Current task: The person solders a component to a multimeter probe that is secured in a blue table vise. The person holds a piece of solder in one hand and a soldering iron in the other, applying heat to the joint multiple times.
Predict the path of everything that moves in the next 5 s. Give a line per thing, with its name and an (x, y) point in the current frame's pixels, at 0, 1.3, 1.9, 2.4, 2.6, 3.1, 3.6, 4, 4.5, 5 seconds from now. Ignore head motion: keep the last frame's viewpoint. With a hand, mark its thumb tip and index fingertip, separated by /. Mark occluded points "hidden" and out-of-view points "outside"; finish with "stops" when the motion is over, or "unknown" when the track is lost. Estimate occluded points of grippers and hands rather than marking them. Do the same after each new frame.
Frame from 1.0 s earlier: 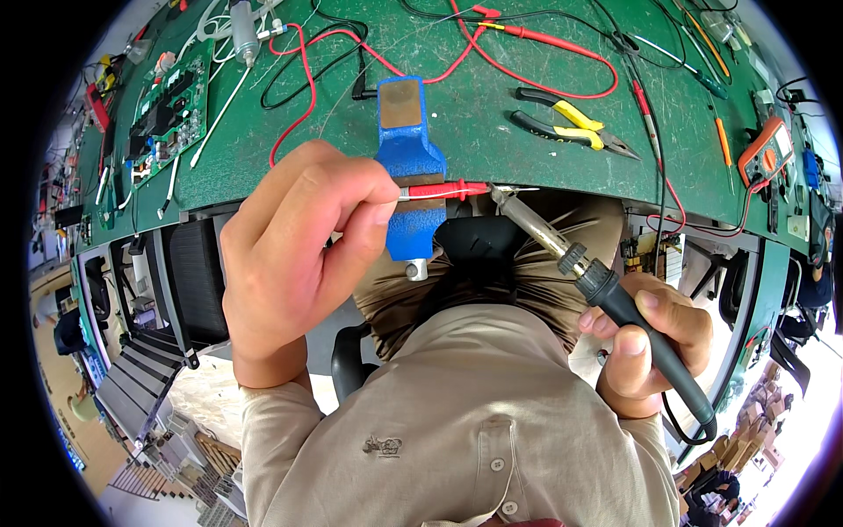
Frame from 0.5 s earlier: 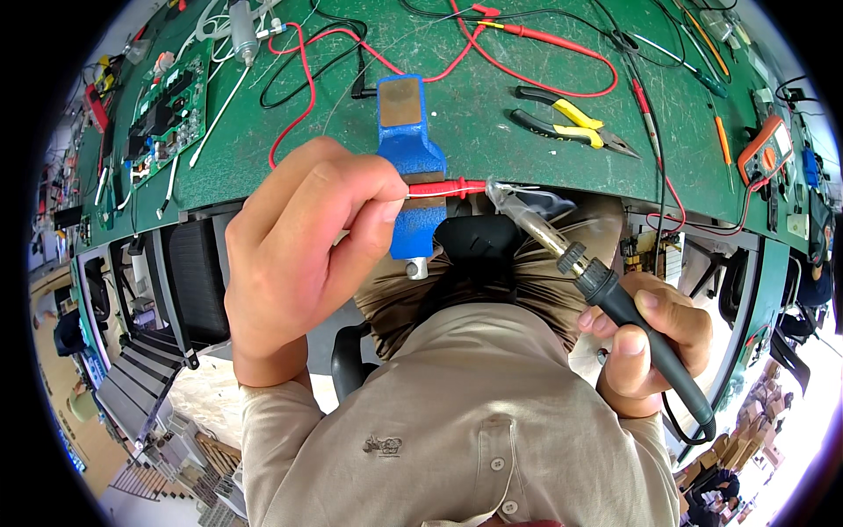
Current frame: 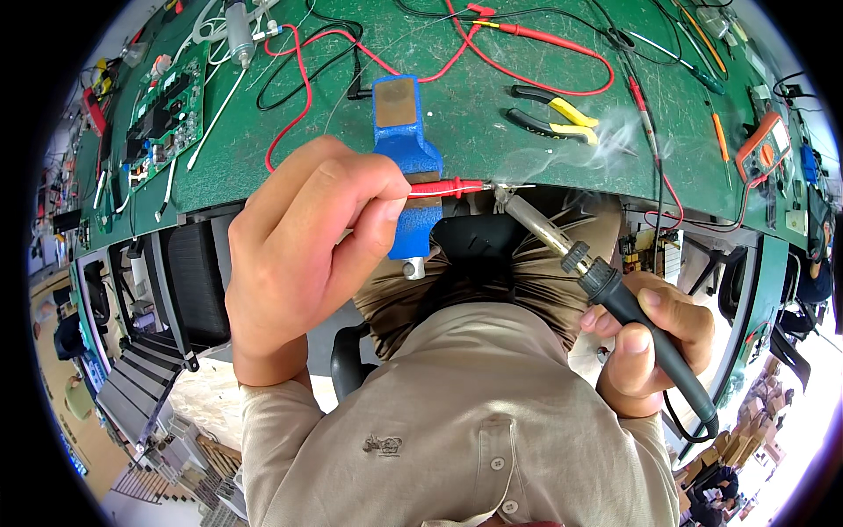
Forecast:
soldering iron with dark handle: (603, 285) (674, 275) (675, 278) (632, 281) (608, 281) (600, 280) (597, 280) (597, 284) (598, 284) (608, 283)
thin silver solder wire: (427, 195) (408, 173) (372, 195) (414, 196) (417, 195) (421, 196) (421, 198) (424, 195) (430, 197) (431, 196)
left hand: (383, 189)/(392, 187) (355, 177)/(355, 164) (321, 185)/(319, 167) (373, 190)/(364, 182) (375, 191)/(370, 182) (385, 191)/(381, 187) (384, 193)/(381, 188) (387, 192)/(384, 187) (391, 192)/(389, 187) (391, 191)/(391, 189)
right hand: (617, 332)/(651, 301) (704, 333)/(711, 291) (702, 335)/(710, 292) (663, 339)/(674, 296) (629, 335)/(656, 296) (615, 325)/(643, 296) (619, 330)/(642, 291) (609, 331)/(640, 300) (621, 332)/(640, 289) (629, 332)/(649, 292)

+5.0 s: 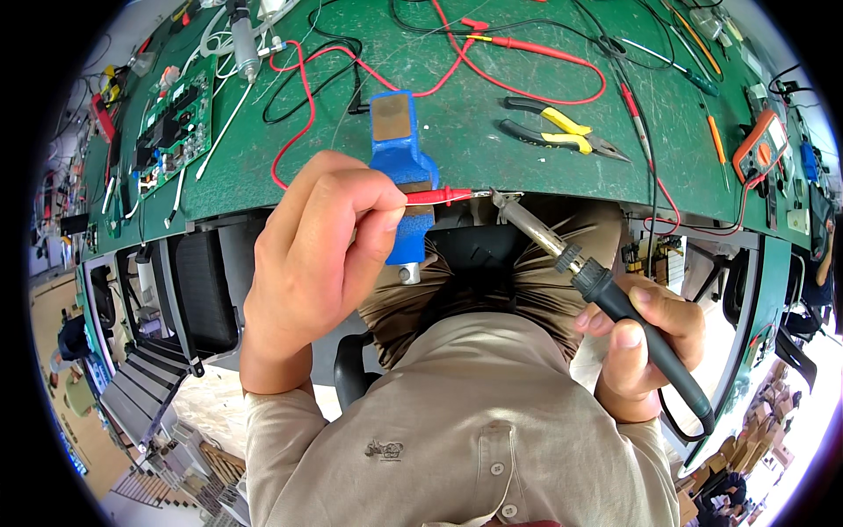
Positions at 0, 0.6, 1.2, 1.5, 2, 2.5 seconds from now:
soldering iron with dark handle: (597, 285) (662, 275) (765, 183) (739, 48) outside outside
thin silver solder wire: (423, 204) (417, 201) (278, 89) (253, 87) (257, 106) (250, 110)
left hand: (386, 200)/(386, 197) (378, 197)/(374, 190) (210, 120)/(213, 110) (193, 142)/(195, 135) (197, 154)/(203, 150) (194, 164)/(199, 165)
right hand: (619, 332)/(639, 292) (689, 328)/(701, 289) (781, 214)/(783, 192) (763, 64)/(739, 33) unknown

